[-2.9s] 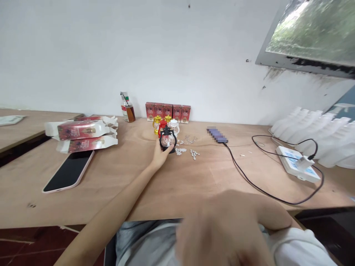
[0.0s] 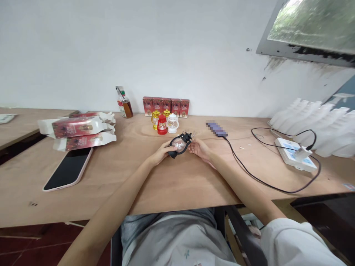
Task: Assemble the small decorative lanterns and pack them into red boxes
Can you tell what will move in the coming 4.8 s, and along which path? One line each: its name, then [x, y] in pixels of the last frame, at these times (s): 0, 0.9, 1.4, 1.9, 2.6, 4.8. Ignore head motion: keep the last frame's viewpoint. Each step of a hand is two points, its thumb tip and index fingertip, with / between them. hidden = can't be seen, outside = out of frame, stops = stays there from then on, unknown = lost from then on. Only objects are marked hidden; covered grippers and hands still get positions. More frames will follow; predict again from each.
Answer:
left hand: [179, 148]/[182, 140] [182, 154]/[187, 144] [182, 155]/[187, 146] [183, 155]/[187, 147] [183, 154]/[187, 147] [184, 152]/[187, 146]
right hand: [190, 141]/[190, 142] [191, 137]/[194, 141] [191, 138]/[194, 142] [190, 140]/[193, 142] [191, 140]/[190, 142] [200, 133]/[189, 139]

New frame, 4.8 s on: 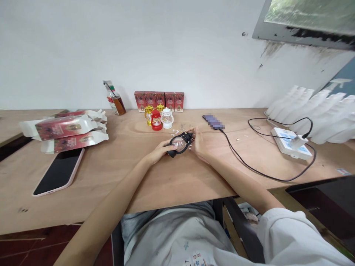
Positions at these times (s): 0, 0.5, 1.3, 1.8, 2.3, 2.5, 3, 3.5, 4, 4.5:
left hand: [179, 148]/[182, 141] [179, 148]/[183, 142] [178, 147]/[182, 141] [177, 145]/[182, 141] [174, 145]/[181, 141] [177, 146]/[182, 139] [177, 146]/[182, 139] [176, 145]/[182, 140] [173, 143]/[179, 144] [181, 151]/[180, 137]
right hand: [195, 127]/[184, 133] [197, 127]/[187, 133] [197, 128]/[186, 134] [194, 130]/[187, 133] [197, 128]/[188, 133] [200, 128]/[187, 134] [197, 128]/[187, 134] [195, 130]/[186, 136] [195, 133]/[189, 137] [189, 126]/[192, 120]

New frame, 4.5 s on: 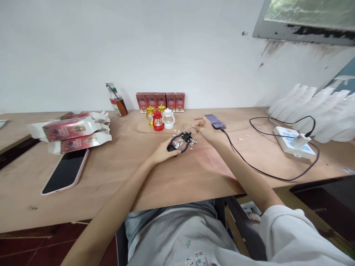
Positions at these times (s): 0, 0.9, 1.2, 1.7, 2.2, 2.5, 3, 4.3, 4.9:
red cardboard lantern box: [80, 143] [80, 143] [80, 143] [76, 144] [134, 139] [139, 142] [139, 146] [143, 146] [146, 145]
left hand: [182, 150]/[181, 137] [176, 157]/[174, 146] [139, 140]/[139, 133] [107, 138]/[106, 138] [141, 146]/[141, 144] [147, 154]/[146, 155] [148, 156]/[146, 155] [151, 157]/[153, 153] [151, 153]/[153, 148]
right hand: [190, 126]/[193, 120] [177, 153]/[175, 153] [174, 165]/[171, 167] [173, 168]/[170, 171] [165, 165]/[157, 158] [159, 161]/[154, 151] [162, 164]/[153, 154] [159, 164]/[154, 153] [158, 156]/[159, 158]

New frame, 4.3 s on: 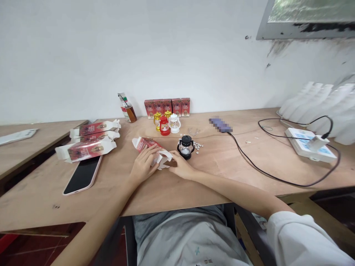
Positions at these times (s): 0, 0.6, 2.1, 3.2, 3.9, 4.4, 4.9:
red cardboard lantern box: [152, 150] [155, 149] [160, 149] [155, 152] [157, 152] [159, 152] [160, 136]
left hand: [159, 160]/[161, 157] [159, 157]/[161, 152] [174, 159]/[167, 147] [169, 155]/[170, 151] [175, 160]/[170, 153] [173, 171]/[166, 158] [166, 148]/[147, 126]
right hand: [167, 168]/[162, 156] [165, 159]/[166, 161] [177, 155]/[173, 142] [173, 153]/[171, 149] [171, 154]/[174, 148] [167, 163]/[167, 145] [171, 161]/[164, 162]

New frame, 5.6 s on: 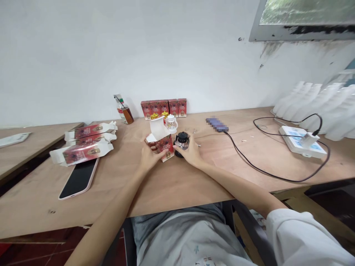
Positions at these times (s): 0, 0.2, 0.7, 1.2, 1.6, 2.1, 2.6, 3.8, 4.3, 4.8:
black lantern: [181, 144] [187, 136] [167, 125] [168, 133] [170, 138] [174, 144] hidden hidden hidden hidden
red cardboard lantern box: [162, 145] [165, 146] [168, 149] [168, 149] [172, 150] [174, 153] [174, 155] [131, 128] [138, 121] [145, 113]
left hand: [168, 151]/[151, 135] [171, 154]/[155, 135] [173, 155]/[157, 137] [173, 156]/[158, 136] [174, 157]/[157, 133] [175, 160]/[169, 142] [176, 160]/[168, 140] [139, 134]/[129, 127] unknown
right hand: [175, 145]/[184, 132] [187, 128]/[190, 125] [163, 118]/[174, 110] [162, 138]/[168, 129] [166, 140]/[171, 137] [177, 135]/[176, 122] [172, 140]/[164, 141] [182, 156]/[176, 144] [182, 164]/[173, 154] [183, 161]/[175, 153]

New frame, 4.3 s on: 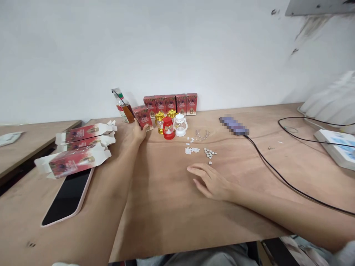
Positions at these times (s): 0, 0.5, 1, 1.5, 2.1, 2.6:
red cardboard lantern box: [141, 120] [149, 111] stops
red lantern: [168, 129] [168, 129] [168, 129] [167, 131] [165, 136] [192, 162]
right hand: [197, 180]/[187, 169] [197, 174]/[187, 165] [202, 157]/[204, 146] [203, 155]/[199, 155] [200, 161]/[200, 161] [200, 170]/[201, 173]

